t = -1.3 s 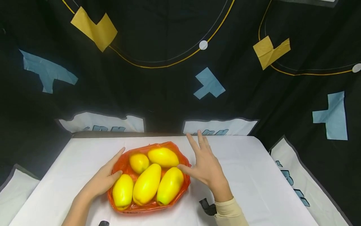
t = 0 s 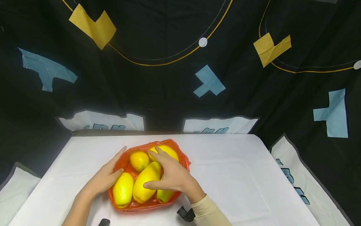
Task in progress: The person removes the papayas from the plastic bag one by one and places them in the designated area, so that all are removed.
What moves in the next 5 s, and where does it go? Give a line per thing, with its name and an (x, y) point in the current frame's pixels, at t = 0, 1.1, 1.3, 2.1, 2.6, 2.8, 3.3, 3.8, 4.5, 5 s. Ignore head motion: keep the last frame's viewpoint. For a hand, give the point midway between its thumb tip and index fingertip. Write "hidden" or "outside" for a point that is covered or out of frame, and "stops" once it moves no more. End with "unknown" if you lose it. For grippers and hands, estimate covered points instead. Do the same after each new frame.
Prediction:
large yellow papaya: (147, 182) (145, 182) (146, 182) (155, 179) (170, 167) (177, 162) (189, 157) (196, 157) (202, 161) (203, 163)
right hand: (142, 166) (132, 188) (133, 189) (144, 180) (160, 166) (166, 161) (179, 154) (187, 153) (194, 157) (195, 160)

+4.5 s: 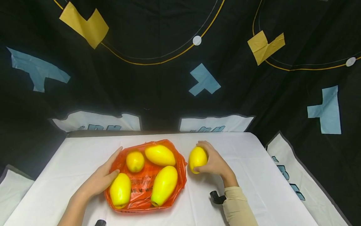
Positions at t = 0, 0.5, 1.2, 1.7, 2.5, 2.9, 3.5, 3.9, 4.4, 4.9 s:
right hand: (190, 156) (191, 159) (194, 155) (193, 143) (168, 151) (155, 165) (148, 173) (151, 175) (155, 180) (154, 178)

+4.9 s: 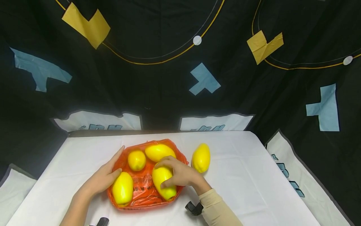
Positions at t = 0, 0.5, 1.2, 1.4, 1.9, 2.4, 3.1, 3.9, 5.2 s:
large yellow papaya with green tip: (164, 182) (164, 181) (172, 169) (178, 163) (196, 155) (207, 154) (216, 156) (221, 161) (222, 162)
right hand: (155, 177) (155, 176) (165, 161) (172, 155) (190, 147) (202, 146) (211, 148) (216, 153) (219, 152)

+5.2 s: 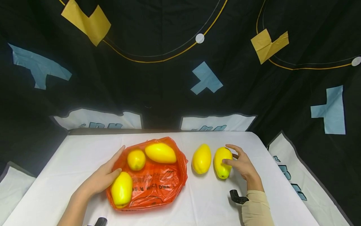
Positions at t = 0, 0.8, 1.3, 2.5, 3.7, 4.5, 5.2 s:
right hand: (220, 152) (220, 142) (207, 138) (170, 141) (144, 150) (130, 161) (120, 175)

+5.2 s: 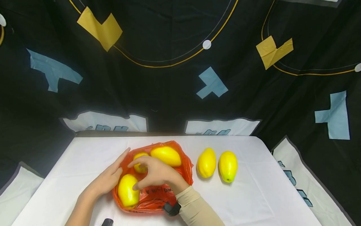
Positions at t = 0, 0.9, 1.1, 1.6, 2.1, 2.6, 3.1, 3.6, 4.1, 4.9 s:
medium yellow papaya: (129, 191) (129, 192) (130, 192) (136, 188) (142, 180) (154, 169) (170, 159) (186, 153) (200, 151) (221, 148)
right hand: (128, 177) (121, 192) (121, 193) (126, 190) (132, 182) (144, 170) (160, 159) (177, 152) (192, 150) (213, 145)

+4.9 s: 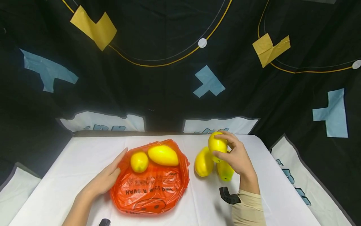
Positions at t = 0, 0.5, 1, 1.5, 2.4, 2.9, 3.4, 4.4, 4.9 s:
medium yellow papaya: (218, 147) (230, 148) (240, 151) (245, 156) (244, 165) stops
right hand: (210, 144) (223, 145) (233, 147) (237, 151) (234, 160) (233, 162) (234, 160) (214, 144) (196, 141)

